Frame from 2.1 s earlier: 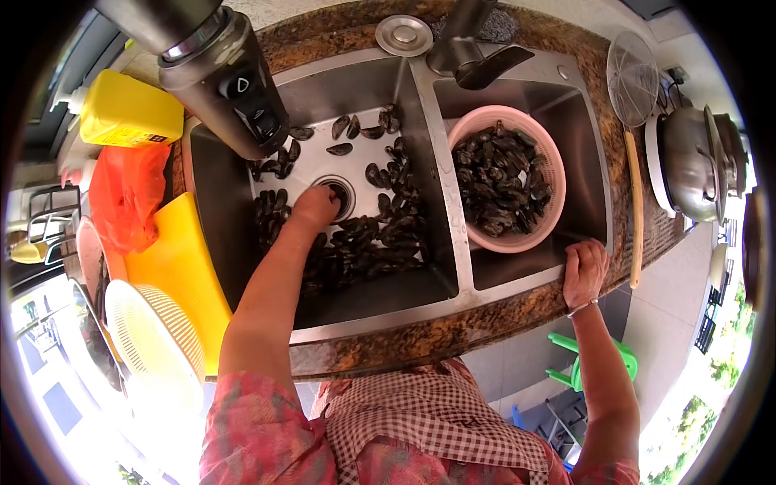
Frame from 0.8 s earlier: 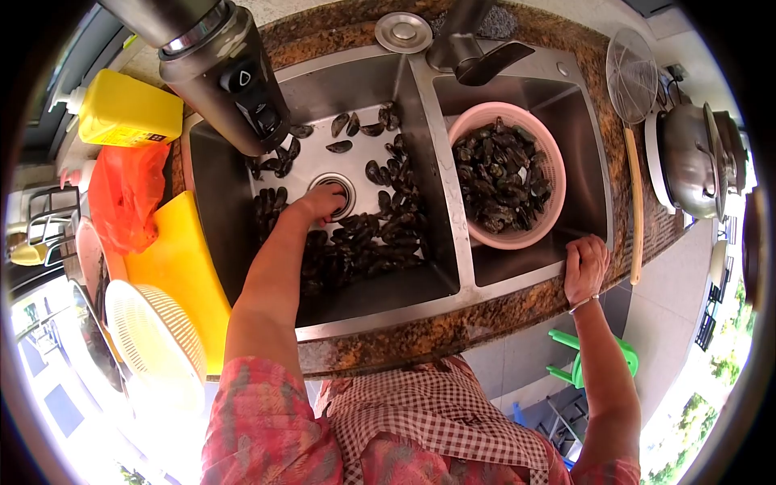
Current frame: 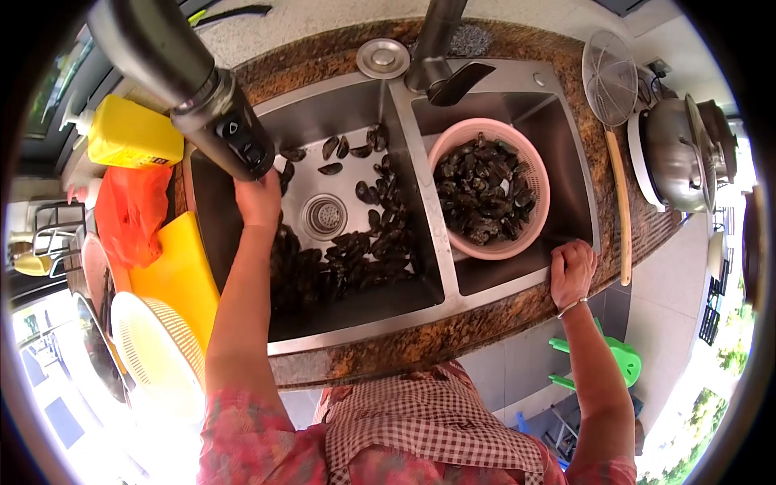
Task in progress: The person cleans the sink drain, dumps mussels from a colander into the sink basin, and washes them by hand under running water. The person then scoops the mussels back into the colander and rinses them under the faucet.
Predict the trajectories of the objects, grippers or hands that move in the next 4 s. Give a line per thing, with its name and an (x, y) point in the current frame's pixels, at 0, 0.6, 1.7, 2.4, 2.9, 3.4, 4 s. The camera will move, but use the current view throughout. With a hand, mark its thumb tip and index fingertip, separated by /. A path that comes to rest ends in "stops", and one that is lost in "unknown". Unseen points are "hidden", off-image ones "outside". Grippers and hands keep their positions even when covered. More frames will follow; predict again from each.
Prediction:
round metal drain stopper: (383, 58) (384, 62) (328, 218) stops
pile of loose black mussels: (352, 257) (352, 257) (352, 257) (352, 257) (377, 237) (368, 236) (354, 251)
left hand: (269, 163)/(253, 147) (384, 63)/(372, 51) (346, 191)/(335, 170) (304, 191)/(280, 171) (394, 185)/(386, 162) (374, 149)/(362, 132) (349, 193)/(346, 192)

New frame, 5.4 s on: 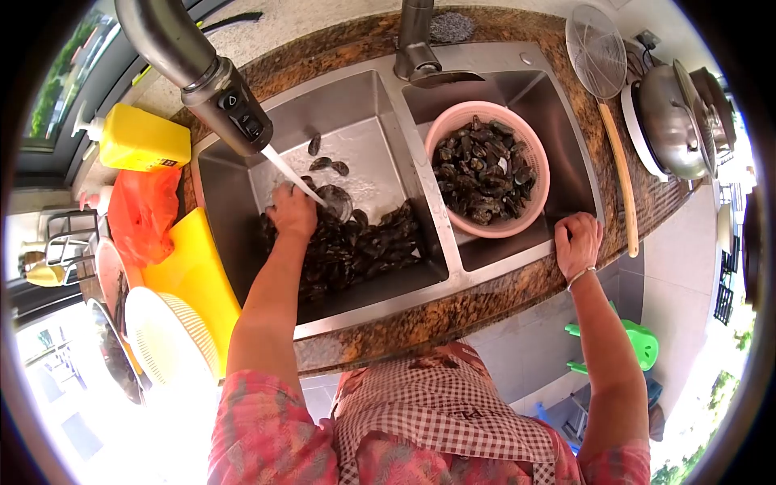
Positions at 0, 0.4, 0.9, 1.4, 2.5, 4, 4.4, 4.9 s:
pile of loose black mussels: (346, 246) (375, 239) (383, 229) (377, 186) (352, 197) (346, 203) (332, 222) (337, 232)
left hand: (315, 196)/(306, 190) (381, 221)/(377, 198) (354, 232)/(344, 229) (397, 247)/(399, 207) (399, 204)/(396, 173) (372, 140)/(350, 125) (376, 237)/(367, 228) (312, 172)/(288, 161)

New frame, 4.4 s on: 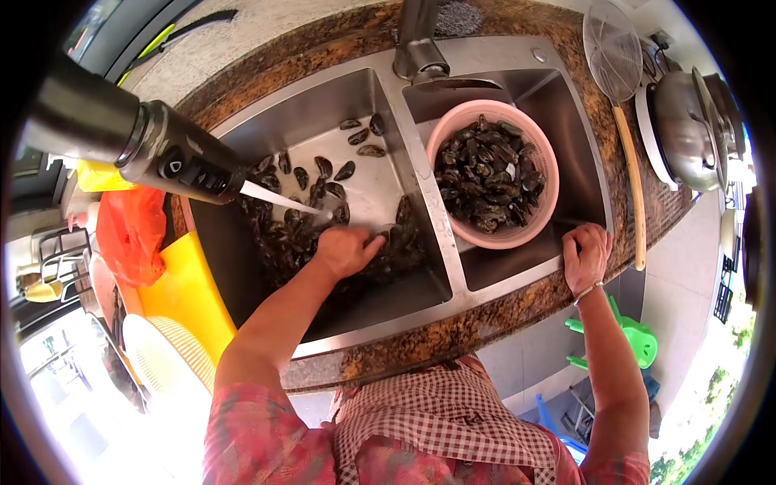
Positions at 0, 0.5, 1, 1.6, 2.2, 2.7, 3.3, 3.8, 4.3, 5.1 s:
pile of loose black mussels: (327, 236) (335, 249) (358, 243) (363, 228) (365, 220) (354, 193) (341, 195) (351, 216) (336, 231) (343, 242)
left hand: (375, 248)/(366, 238) (305, 178)/(279, 166) (362, 202)/(346, 205) (362, 243)/(351, 239) (367, 235)/(346, 227) (404, 280)/(418, 249) (354, 274)/(364, 252) (363, 162)/(342, 137) (341, 222)/(333, 212) (308, 160)/(292, 151)

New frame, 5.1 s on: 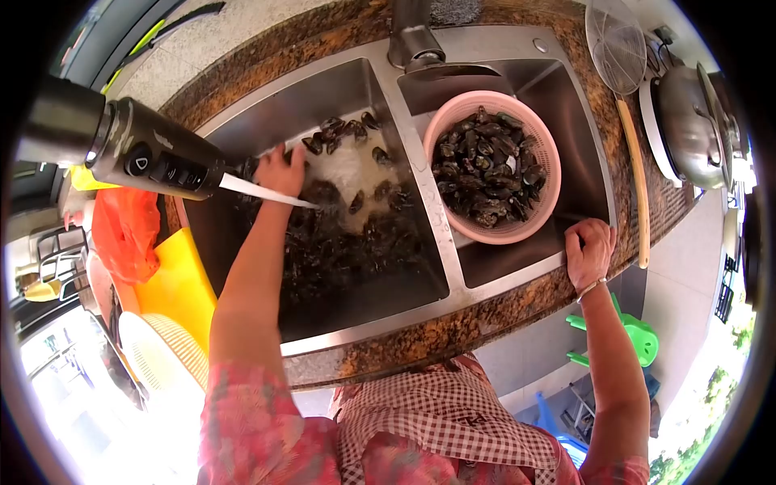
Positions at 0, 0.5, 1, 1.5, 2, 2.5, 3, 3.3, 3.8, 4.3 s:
pile of loose black mussels: (339, 236) (338, 238) (350, 227) (349, 223) (364, 211) (332, 187) (312, 188) (329, 211) (326, 234) (319, 226)
left hand: (303, 153)/(287, 144) (364, 214)/(357, 203) (334, 234)/(317, 219) (302, 227)/(277, 210) (366, 185)/(333, 180) (368, 195)/(366, 163) (400, 256)/(403, 229) (345, 171)/(336, 144) (322, 222)/(323, 213) (268, 226)/(267, 217)
right hand: (573, 232)/(573, 234) (574, 233)/(574, 236) (574, 233)/(573, 235) (574, 232)/(574, 234) (574, 233)/(574, 234) (574, 233)/(573, 235) (574, 232)/(573, 235) (573, 232)/(573, 236) (575, 232)/(574, 236) (541, 238)/(538, 237)

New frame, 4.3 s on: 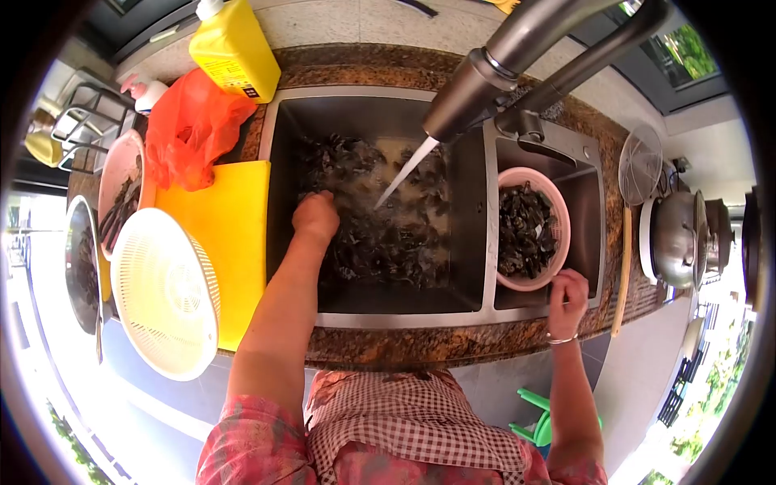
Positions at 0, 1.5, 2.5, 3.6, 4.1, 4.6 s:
pile of loose black mussels: (373, 224) (372, 229) (379, 218) (383, 206) (390, 211) (379, 220)
left hand: (328, 204)/(328, 196) (344, 184)/(330, 173) (374, 222)/(357, 227) (395, 203)/(373, 196) (411, 223)/(404, 202) (369, 211)/(342, 209)
right hand: (559, 282)/(557, 281) (396, 222)/(418, 208) (392, 210)/(397, 220) (403, 200)/(407, 214) (417, 206)/(408, 219) (396, 220)/(399, 218)

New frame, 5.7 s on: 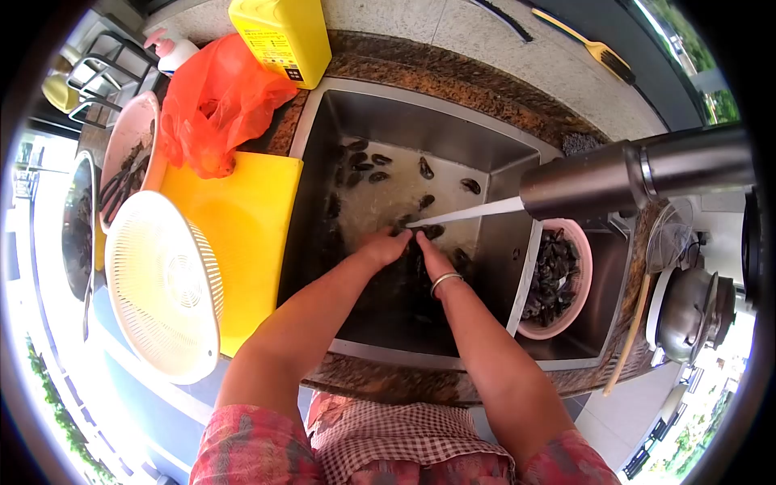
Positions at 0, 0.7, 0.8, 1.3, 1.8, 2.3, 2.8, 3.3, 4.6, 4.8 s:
pile of loose black mussels: (400, 261) (408, 240) (405, 251) (398, 266) (412, 238) (411, 237) (405, 229) (407, 236) (411, 240) (411, 248)
left hand: (412, 232)/(398, 232) (401, 175)/(401, 148) (383, 182)/(375, 154) (394, 257)/(371, 259) (436, 234)/(422, 218) (431, 252)/(411, 246) (369, 232)/(343, 228) (436, 242)/(411, 225) (436, 255)/(430, 241) (412, 212)/(402, 199)
right hand: (418, 229)/(415, 236) (426, 196)/(436, 165) (432, 207)/(450, 181) (422, 253)/(435, 256) (431, 239)/(433, 236) (432, 242)/(411, 259) (433, 264)/(454, 265) (441, 227)/(449, 238) (446, 230)/(438, 235) (453, 226)/(459, 225)

